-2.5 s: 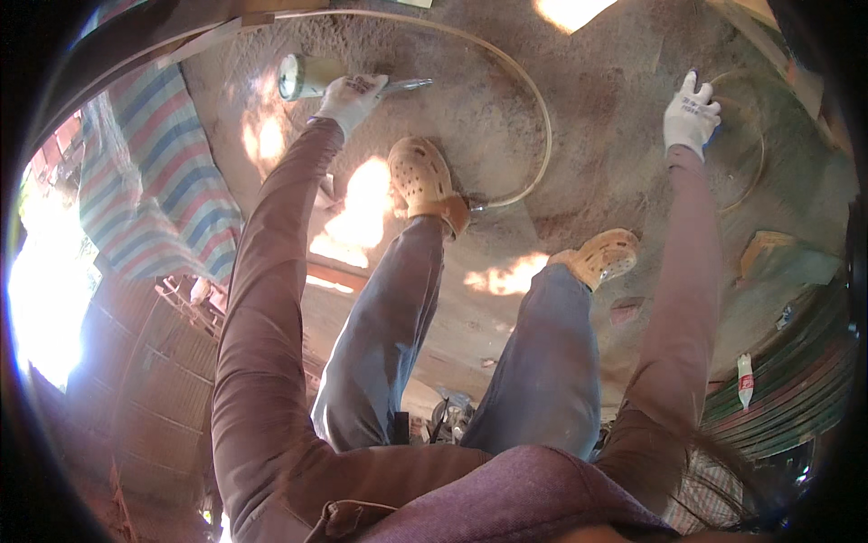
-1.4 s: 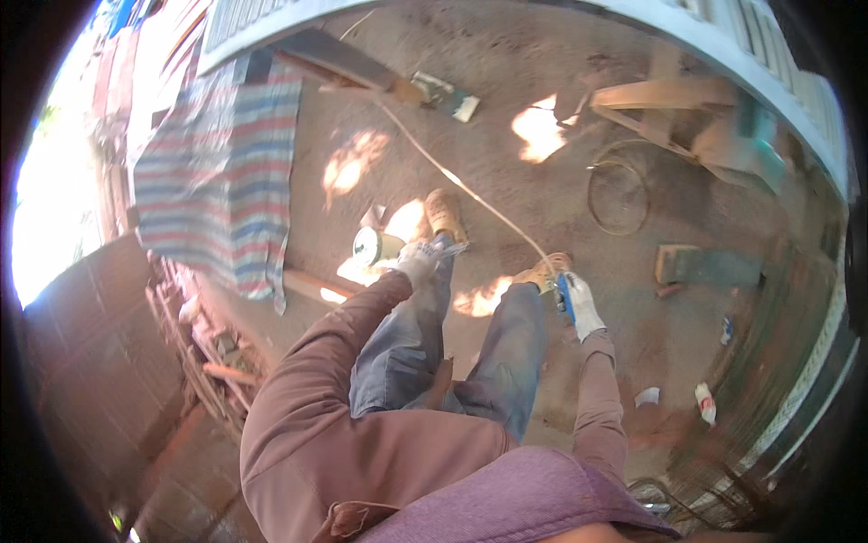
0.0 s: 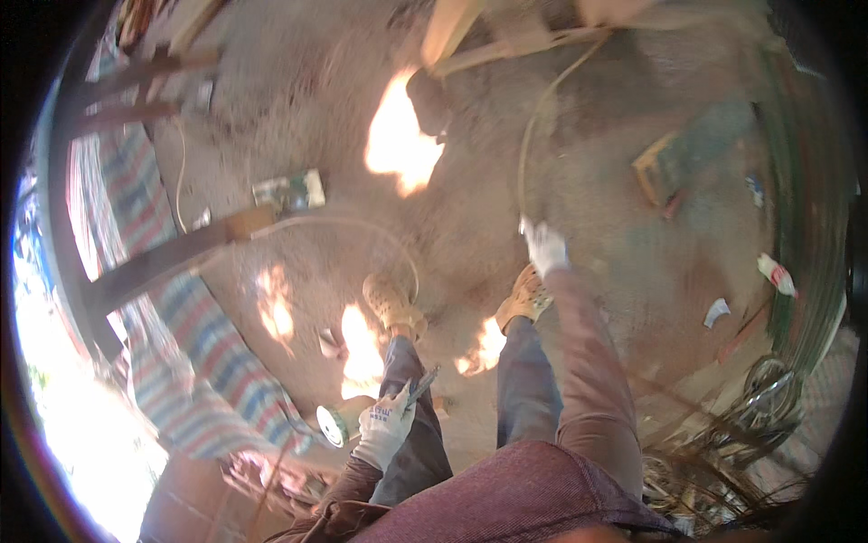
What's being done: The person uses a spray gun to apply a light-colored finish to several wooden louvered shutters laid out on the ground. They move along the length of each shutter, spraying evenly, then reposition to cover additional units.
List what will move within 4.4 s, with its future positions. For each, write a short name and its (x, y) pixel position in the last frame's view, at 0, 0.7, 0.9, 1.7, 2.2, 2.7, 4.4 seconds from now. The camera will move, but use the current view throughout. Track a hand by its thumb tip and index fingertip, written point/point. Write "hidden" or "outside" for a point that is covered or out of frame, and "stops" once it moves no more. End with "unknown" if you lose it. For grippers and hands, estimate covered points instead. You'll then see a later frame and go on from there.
spray gun with pale green cup: (364, 415) hidden hidden hidden hidden hidden (840, 359)
long yellow air hose: (532, 125) (760, 445) hidden hidden hidden hidden hidden
left hand: (413, 406)/(409, 385) outside/(752, 501) unknown

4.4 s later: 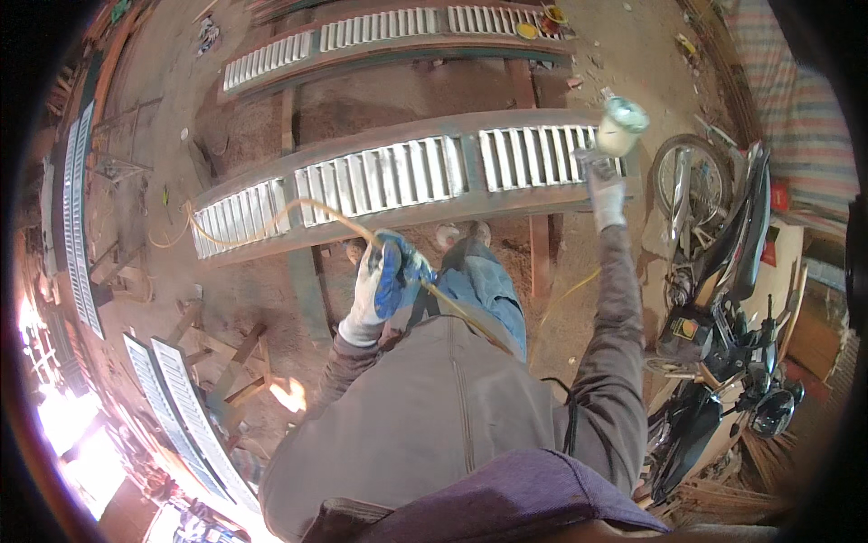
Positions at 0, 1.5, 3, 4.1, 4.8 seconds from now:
spray gun with pale green cup: (609, 145) (516, 120) (621, 230) (616, 185) (609, 124)
long yellow air hose: (346, 221) (347, 336) (399, 265) (562, 242) (540, 224)
brown shutter with white louvers: (387, 176) (387, 176) (390, 181) (393, 194) (384, 191)
left hand: (381, 245)/(401, 251) (363, 338)/(402, 355) (498, 188)/(486, 185) (502, 195)/(484, 198) (511, 181)/(494, 186)
right hand: (601, 161)/(594, 158) (511, 154)/(515, 147) (600, 250)/(604, 235) (606, 210)/(610, 195) (599, 148)/(597, 137)

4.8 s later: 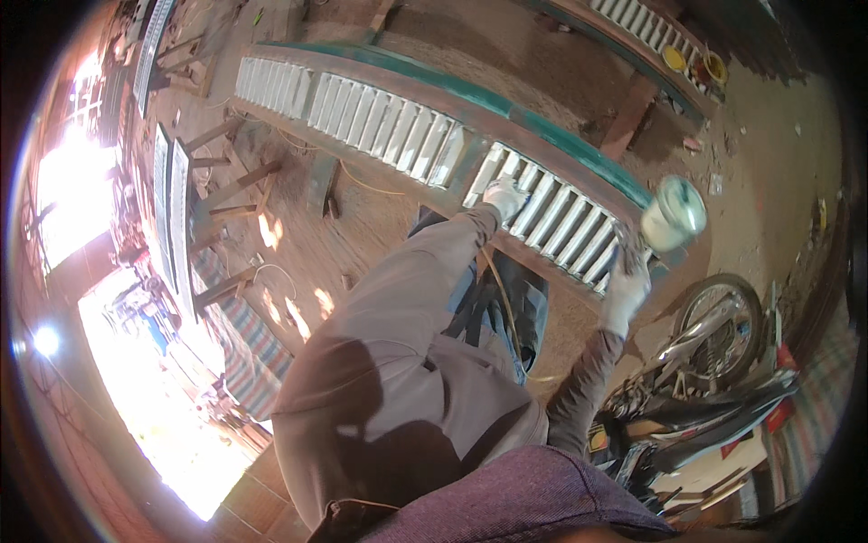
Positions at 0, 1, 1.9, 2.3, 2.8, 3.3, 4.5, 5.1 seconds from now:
spray gun with pale green cup: (654, 229) (371, 83) (348, 110) (289, 84) (279, 61) (304, 68) (253, 49) (266, 66)
long yellow air hose: (488, 265) (287, 226) (254, 135) (195, 101) (197, 95) (259, 148) (231, 206) (231, 228)
brown shutter with white louvers: (391, 129) (345, 112) (352, 109) (338, 106) (329, 118) (343, 106) (361, 98) (361, 98)
left hand: (527, 196)/(511, 187) (339, 247)/(337, 248) (308, 91)/(308, 91) (302, 91)/(299, 89) (295, 110)/(294, 108) (304, 89)/(302, 88) (262, 205)/(261, 210) (273, 228)/(273, 228)
right hand: (619, 244)/(629, 231) (362, 116)/(373, 111) (332, 133)/(344, 124) (275, 112)/(288, 103) (265, 87)/(279, 79) (289, 96)/(299, 86) (260, 89)/(262, 68) (269, 95)/(280, 75)

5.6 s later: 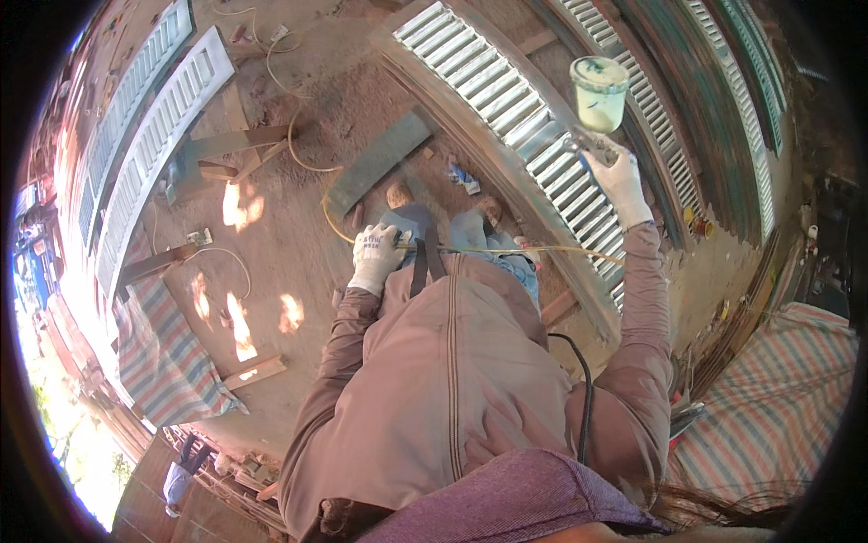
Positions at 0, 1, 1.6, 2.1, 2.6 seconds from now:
spray gun with pale green cup: (595, 115) (564, 90) (550, 80) (567, 50) (557, 37)
long yellow air hose: (332, 224) (327, 223) (315, 216) (313, 207) (302, 205)
left hand: (404, 245)/(395, 237) (402, 245)/(392, 238) (396, 237)/(383, 232) (391, 232)/(380, 225) (382, 228)/(370, 222)
right hand: (584, 153)/(590, 136) (556, 125)/(564, 114) (542, 118)/(549, 104) (547, 87)/(561, 74) (537, 71)/(552, 61)

